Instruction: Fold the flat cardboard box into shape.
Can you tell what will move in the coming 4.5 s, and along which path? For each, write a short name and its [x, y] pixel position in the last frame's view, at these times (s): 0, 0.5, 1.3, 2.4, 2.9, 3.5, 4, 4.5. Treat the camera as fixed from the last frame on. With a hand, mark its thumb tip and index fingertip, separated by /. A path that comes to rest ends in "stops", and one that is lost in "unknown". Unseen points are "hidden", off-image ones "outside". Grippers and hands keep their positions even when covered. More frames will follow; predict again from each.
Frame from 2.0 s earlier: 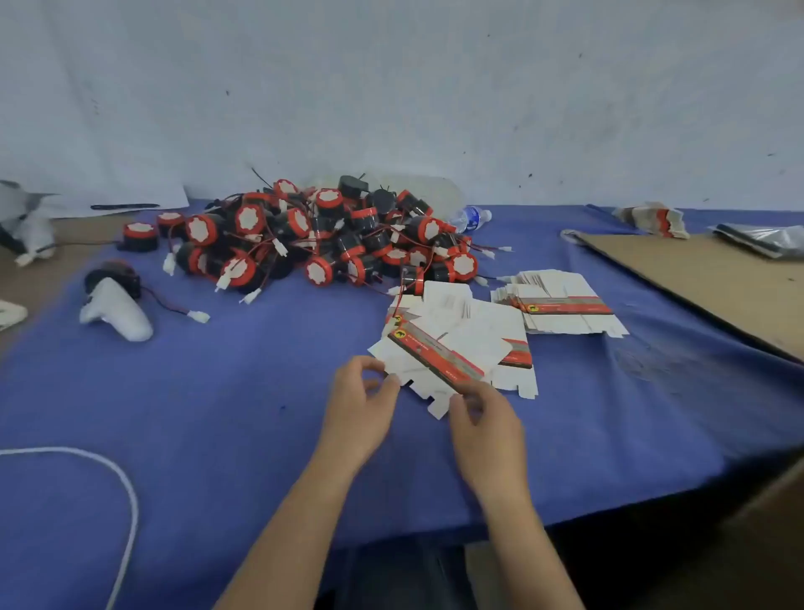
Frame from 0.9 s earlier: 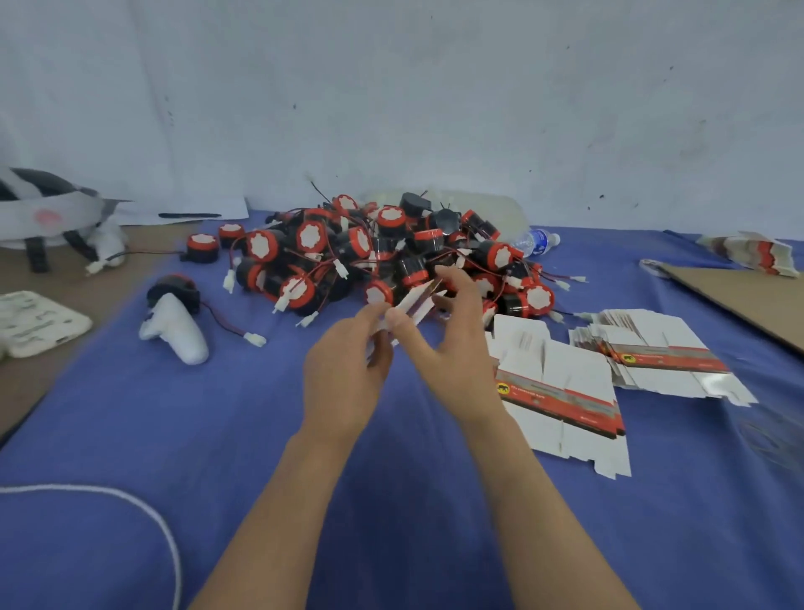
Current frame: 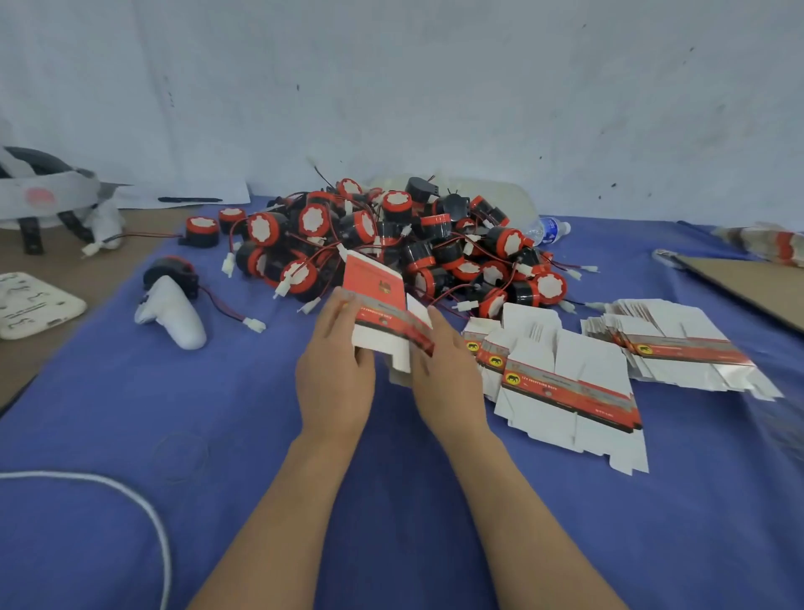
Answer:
red and white cardboard box: [387, 314] [414, 319] [358, 322] [386, 330] [391, 330] [406, 340] [428, 333] [405, 325]
left hand: [359, 338]/[354, 290] [402, 329]/[406, 285] [331, 332]/[332, 302] [364, 333]/[365, 297] [372, 342]/[371, 294] [382, 332]/[368, 286] [425, 361]/[419, 337] [383, 332]/[368, 290]
right hand: [408, 349]/[427, 301] [446, 336]/[431, 297] [393, 333]/[380, 308] [405, 335]/[413, 297] [412, 343]/[422, 298] [420, 337]/[416, 321] [445, 329]/[436, 321] [413, 338]/[431, 299]

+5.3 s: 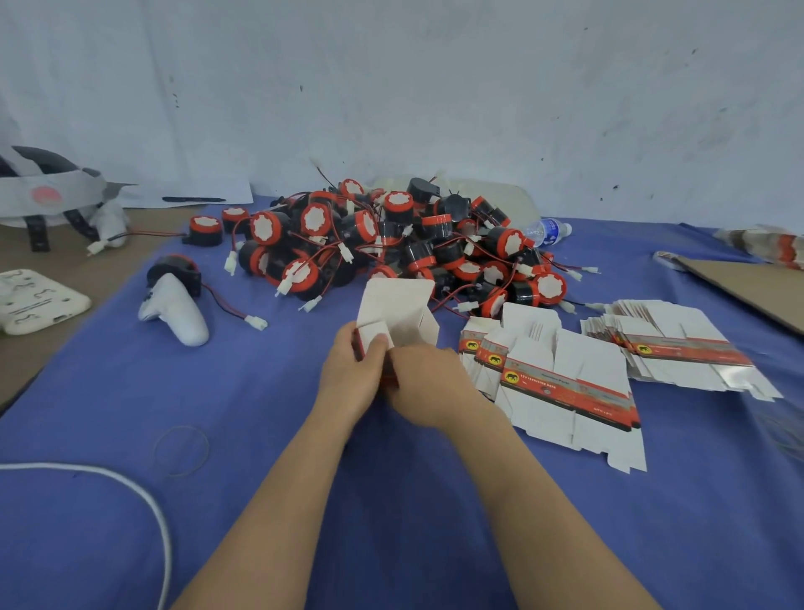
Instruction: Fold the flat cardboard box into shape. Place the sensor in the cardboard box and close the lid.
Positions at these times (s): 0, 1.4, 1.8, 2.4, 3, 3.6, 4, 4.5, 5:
red and white cardboard box: [394, 330] [404, 334] [377, 326] [315, 312] [331, 317] [379, 328] [382, 320] [332, 314] [398, 336]
round red and black wired sensor: [491, 303] [491, 303] [491, 303] [452, 347] [433, 361] [379, 317] [369, 335] [319, 321] [382, 338]
left hand: [378, 332]/[369, 317] [374, 314]/[370, 287] [323, 303]/[352, 304] [262, 310]/[290, 305] [281, 310]/[305, 312] [338, 308]/[381, 316] [368, 329]/[374, 327] [304, 308]/[307, 296] [365, 315]/[368, 314]
right hand: [385, 372]/[381, 372] [388, 345]/[418, 327] [423, 310]/[417, 321] [431, 305]/[436, 318] [405, 351]/[439, 334] [370, 335]/[383, 300] [387, 330]/[378, 330] [423, 342]/[416, 350] [434, 300]/[430, 297]

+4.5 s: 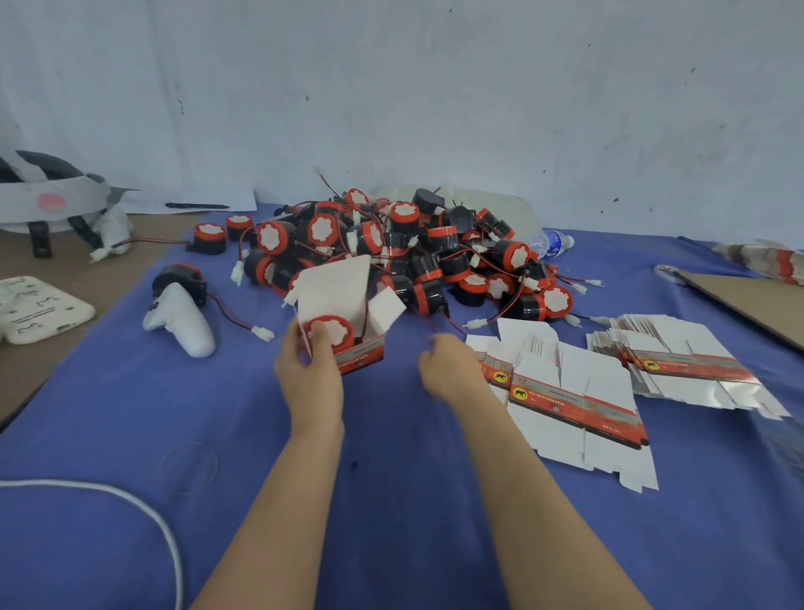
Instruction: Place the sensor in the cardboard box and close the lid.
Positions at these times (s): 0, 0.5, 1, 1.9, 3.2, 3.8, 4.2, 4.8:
red and white cardboard box: [342, 327] [408, 350] [394, 346] [387, 336] [393, 333] [406, 336] [396, 328] [410, 339]
round red and black wired sensor: [329, 335] [391, 351] [379, 350] [379, 346] [383, 342] [400, 343] [390, 340] [391, 339]
left hand: [314, 321]/[316, 308] [374, 328]/[378, 327] [360, 324]/[363, 323] [381, 338]/[360, 323] [384, 335]/[362, 311] [400, 340]/[378, 310] [390, 335]/[366, 312] [414, 349]/[388, 304]
right hand: [432, 356]/[424, 364] [444, 314]/[439, 311] [446, 305]/[438, 311] [439, 324]/[434, 324] [461, 319]/[459, 309] [484, 314]/[484, 309] [436, 325]/[438, 318] [431, 330]/[429, 324]

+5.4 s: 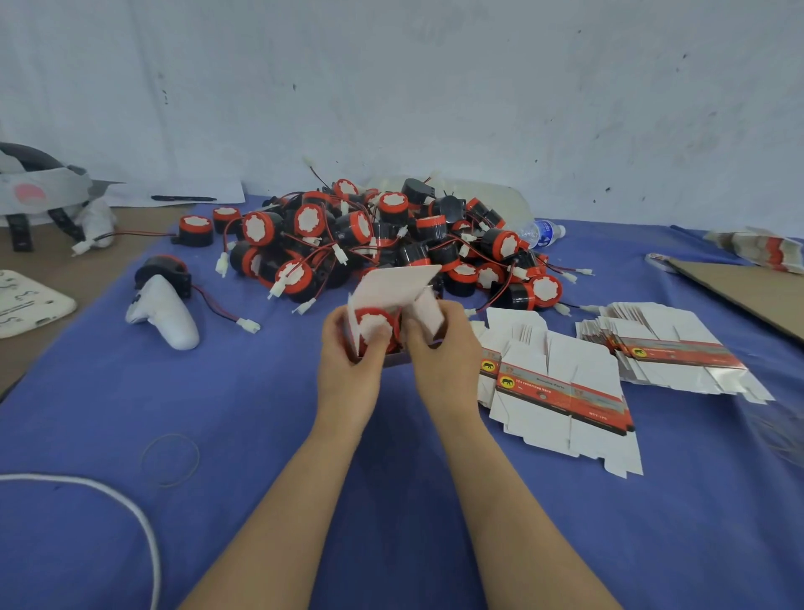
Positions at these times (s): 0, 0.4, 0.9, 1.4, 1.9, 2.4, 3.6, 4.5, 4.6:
red and white cardboard box: [393, 318] [390, 316] [398, 324] [394, 318] [383, 326] [385, 351] [398, 343] [391, 352] [388, 355]
left hand: [384, 319]/[367, 303] [381, 319]/[361, 302] [387, 323]/[360, 287] [383, 322]/[367, 306] [367, 302]/[374, 287] [361, 326]/[366, 313] [389, 324]/[365, 288] [368, 337]/[376, 310] [363, 340]/[374, 321]
right hand: [411, 312]/[420, 305] [394, 320]/[407, 305] [390, 351]/[391, 339] [407, 321]/[419, 328] [403, 323]/[386, 315] [393, 324]/[397, 327] [412, 310]/[409, 312] [395, 333]/[382, 317] [389, 342]/[377, 320]

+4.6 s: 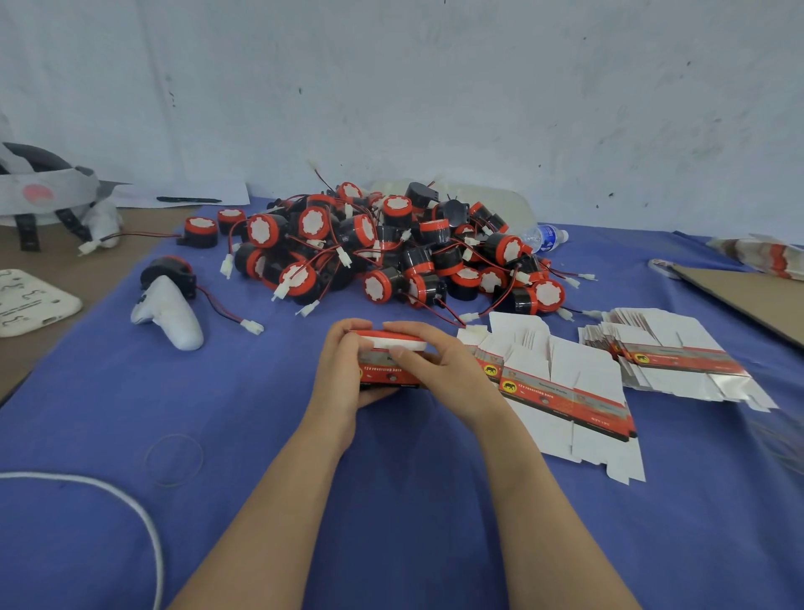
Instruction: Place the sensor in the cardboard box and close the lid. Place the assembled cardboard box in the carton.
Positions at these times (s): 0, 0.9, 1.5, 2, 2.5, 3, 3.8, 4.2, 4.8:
red and white cardboard box: [391, 358] [392, 346] [396, 337] [397, 334] [394, 330] [497, 297] hidden hidden hidden
red and white cardboard box: [568, 404] [568, 404] [568, 404] [568, 404] [568, 404] [568, 404] [568, 404] [556, 394] [544, 298]
left hand: [366, 342]/[378, 324] [374, 326]/[377, 299] [380, 334]/[369, 311] [376, 334]/[362, 303] [374, 332]/[373, 306] [461, 280]/[460, 258] outside [512, 367]/[519, 379] [502, 260]/[482, 244]
right hand: [392, 345]/[380, 323] [408, 327]/[411, 310] [403, 331]/[426, 306] [388, 339]/[422, 310] [386, 338]/[419, 304] [526, 293]/[524, 271] outside [588, 396]/[594, 402] [578, 309]/[630, 288]

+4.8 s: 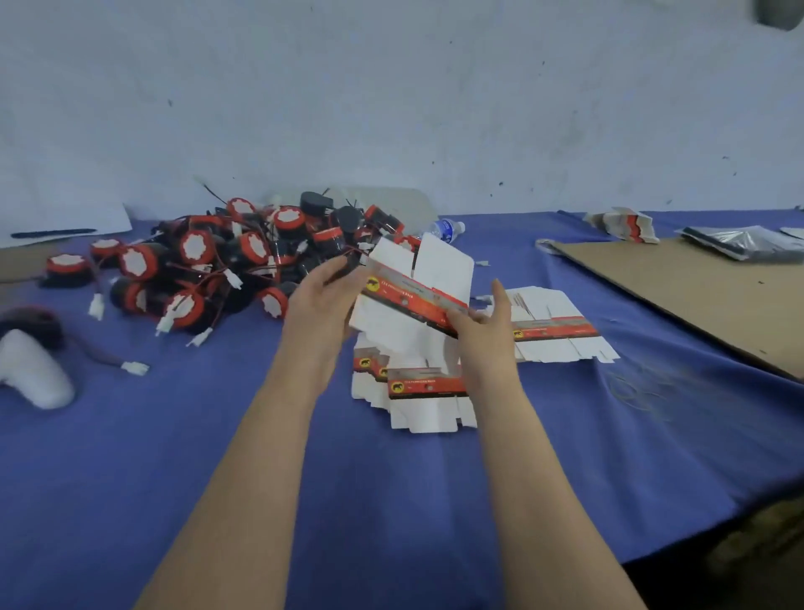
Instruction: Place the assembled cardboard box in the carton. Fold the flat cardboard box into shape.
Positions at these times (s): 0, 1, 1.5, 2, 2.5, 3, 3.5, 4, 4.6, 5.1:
red and white cardboard box: [412, 299] [273, 335] [296, 350] [308, 353] [273, 360] [321, 352] [289, 352] [312, 342] [290, 335] [294, 332]
left hand: [366, 270]/[352, 255] [252, 341]/[241, 323] [257, 355]/[257, 316] [285, 339]/[294, 317] [251, 354]/[247, 321] [301, 347]/[296, 311] [267, 350]/[260, 316] [298, 344]/[302, 357] [293, 342]/[278, 370] [298, 344]/[292, 320]
right hand: [448, 303]/[492, 277] [292, 366]/[299, 313] [333, 350]/[338, 307] [350, 345]/[325, 321] [308, 364]/[280, 341] [342, 345]/[344, 330] [310, 350]/[311, 319] [332, 341]/[328, 333] [326, 313]/[305, 315] [316, 328]/[320, 309]

